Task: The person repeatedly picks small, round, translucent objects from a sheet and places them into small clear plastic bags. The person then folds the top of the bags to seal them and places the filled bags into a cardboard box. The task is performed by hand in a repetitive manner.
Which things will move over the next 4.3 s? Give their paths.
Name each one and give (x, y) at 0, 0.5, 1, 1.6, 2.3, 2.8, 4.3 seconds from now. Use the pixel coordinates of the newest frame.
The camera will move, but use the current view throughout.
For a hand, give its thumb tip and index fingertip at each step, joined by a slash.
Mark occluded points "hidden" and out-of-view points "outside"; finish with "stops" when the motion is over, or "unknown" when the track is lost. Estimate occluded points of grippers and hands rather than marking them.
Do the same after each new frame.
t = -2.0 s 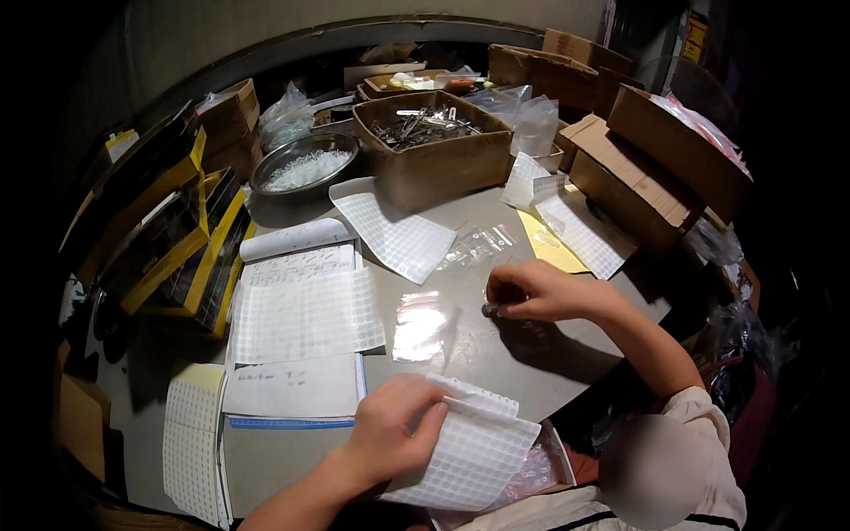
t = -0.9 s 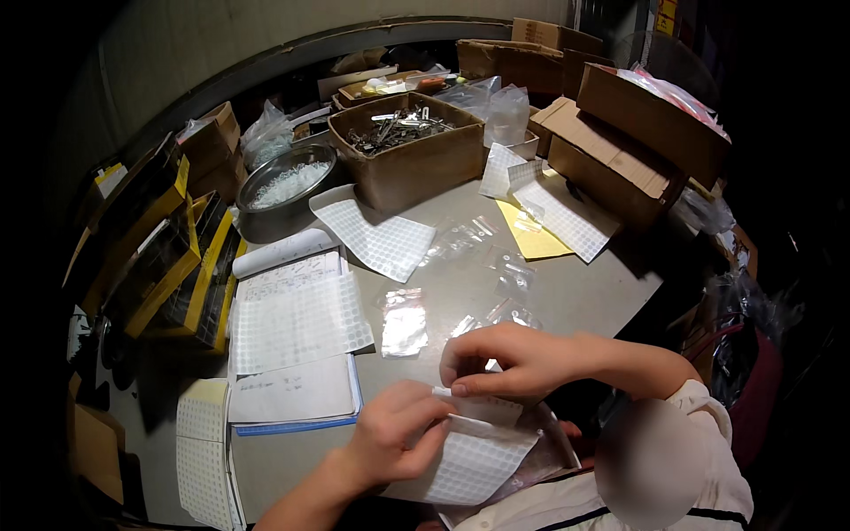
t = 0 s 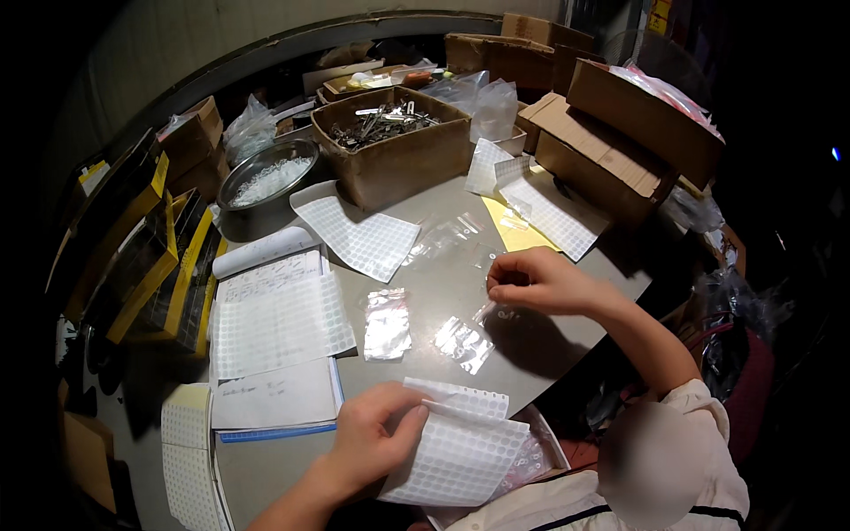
small clear zip bag: (497, 275) (493, 273) (490, 322) stops
small clear zip bag: hidden hidden (494, 270) (494, 270) (491, 281) (471, 315) (472, 326)
right hand: (493, 294)/(497, 295) (494, 285)/(502, 273) (506, 331)/(500, 312) (480, 399)/(476, 378) (494, 285)/(495, 284) (483, 306)/(483, 302) (472, 220)/(472, 210)

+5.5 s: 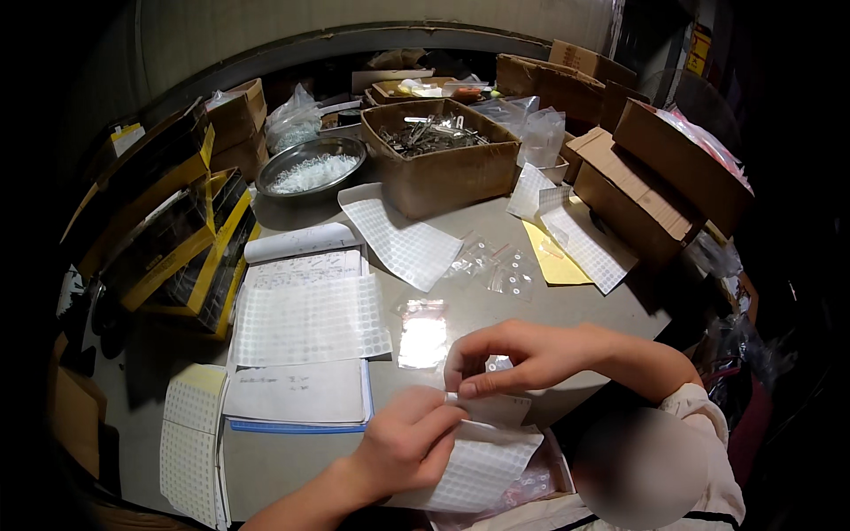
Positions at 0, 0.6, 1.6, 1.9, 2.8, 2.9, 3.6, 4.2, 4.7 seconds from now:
white sheet of small round stickers: (481, 458) (479, 460) (475, 443) (473, 446) (472, 443) (474, 444) (477, 444) (471, 444) (470, 441)
small clear zip bag: (511, 276) (511, 276) (511, 276) (511, 276) (486, 276) (485, 285) (484, 282) (503, 324) (503, 324)
left hand: (446, 427)/(461, 419) (448, 423)/(453, 414) (438, 413)/(449, 403) (435, 414)/(448, 402) (437, 408)/(445, 398) (438, 410)/(446, 399) (440, 409)/(448, 400) (435, 409)/(446, 399) (425, 401)/(431, 395)
right hand: (464, 396)/(461, 389) (462, 396)/(457, 384) (498, 331)/(491, 325) (506, 388)/(502, 373) (504, 297)/(503, 285) (512, 305)/(510, 290) (483, 282)/(494, 269) (508, 382)/(504, 369) (547, 276)/(543, 248)

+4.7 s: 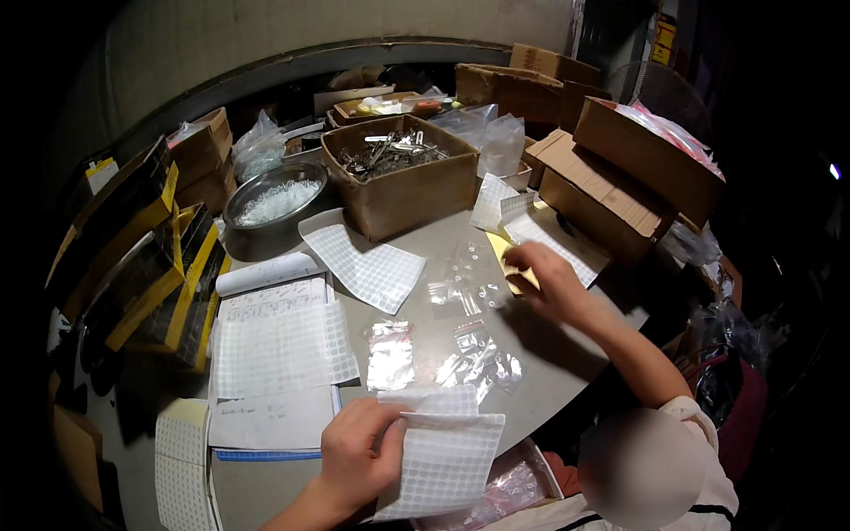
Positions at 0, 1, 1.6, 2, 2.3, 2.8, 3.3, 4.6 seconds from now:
white sheet of small round stickers: (445, 458) (449, 463) (449, 459) (453, 462) (454, 466) (455, 465) (457, 465) (240, 442)
left hand: (398, 422)/(402, 416) (408, 429)/(413, 421) (412, 426)/(417, 417) (415, 430)/(422, 423) (419, 431)/(424, 424) (419, 436)/(426, 426) (421, 438)/(430, 428) (254, 342)/(267, 345)
right hand: (514, 286)/(508, 259) (500, 325)/(484, 299) (430, 277)/(411, 254) (466, 327)/(448, 304) (460, 340)/(457, 327) (426, 324)/(422, 312) (443, 315)/(448, 305) (469, 366)/(449, 321)

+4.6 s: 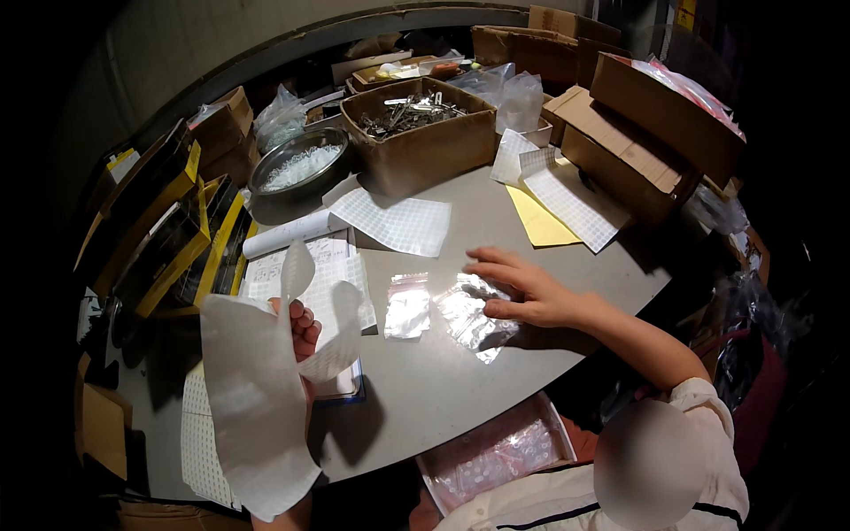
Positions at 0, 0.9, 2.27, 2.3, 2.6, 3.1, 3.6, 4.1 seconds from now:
white sheet of small round stickers: (259, 392) (267, 392) (428, 407) (422, 407) (425, 404) (437, 404) (442, 412) (434, 405)
bunch of small clear zip bags: (475, 316) (487, 464) (504, 447) stops
left hand: (274, 296)/(287, 298) (293, 301)/(305, 307) (383, 374)/(387, 368) (380, 376)/(385, 369) (386, 376)/(398, 362) (402, 384)/(411, 370) (417, 391)/(422, 381) (406, 378)/(412, 362)
right hand: (484, 317)/(465, 272) (506, 481)/(485, 470) (461, 333)/(441, 315) (446, 335)/(429, 319) (437, 333)/(413, 321) (448, 347)/(422, 332) (435, 357)/(411, 325) (437, 348)/(432, 334)

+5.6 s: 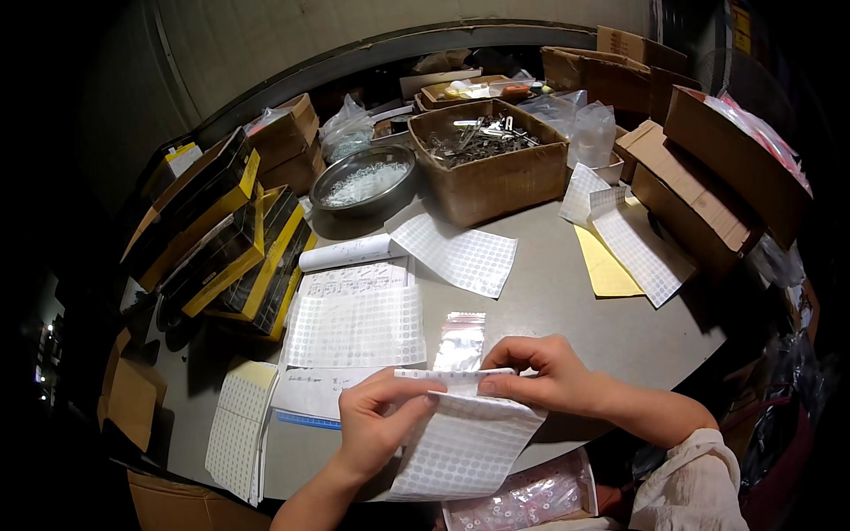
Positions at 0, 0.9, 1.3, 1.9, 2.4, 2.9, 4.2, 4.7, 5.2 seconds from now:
left hand: (427, 403)/(434, 391) (425, 397)/(429, 375) (446, 407)/(444, 379) (441, 402)/(447, 386) (441, 400)/(440, 386) (438, 393)/(436, 384) (432, 380)/(427, 378) (446, 394)/(443, 387) (446, 395)/(442, 386)
right hand: (484, 387)/(483, 377) (482, 397)/(471, 377) (475, 408)/(470, 381) (472, 402)/(468, 385) (477, 400)/(470, 388) (475, 401)/(469, 386) (502, 380)/(495, 368) (500, 377)/(492, 361) (497, 381)/(493, 373)

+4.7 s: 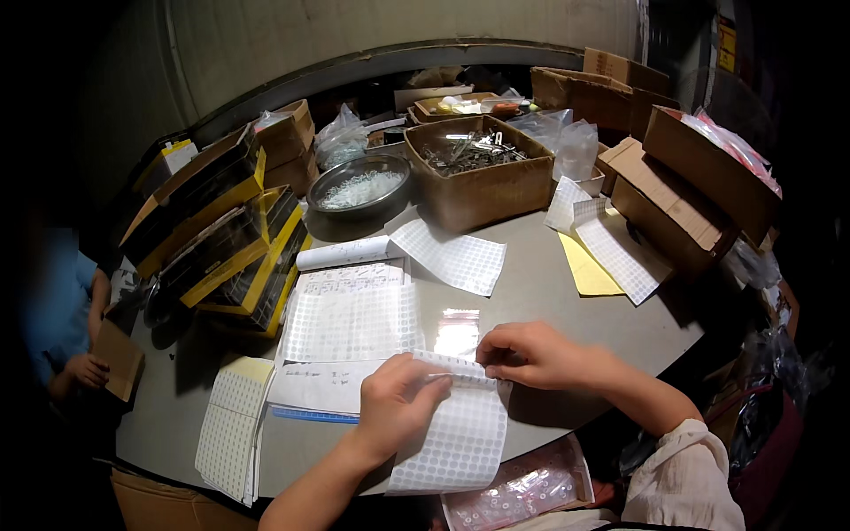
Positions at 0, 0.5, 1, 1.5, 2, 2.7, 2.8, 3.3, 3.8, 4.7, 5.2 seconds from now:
white sheet of small round stickers: (454, 427) (454, 429) (451, 433) (468, 456) (457, 449) (458, 444) stops
small clear zip bag with red strip: (458, 332) (458, 332) (458, 332) (451, 348) stops
left hand: (445, 384)/(443, 377) (445, 385)/(441, 377) (444, 383)/(438, 377) (473, 408)/(471, 397) (481, 399)/(475, 389) stops
right hand: (494, 370)/(486, 355) (492, 373)/(488, 365) (500, 384)/(489, 378) (445, 333)/(448, 329) (459, 328)/(461, 322) stops

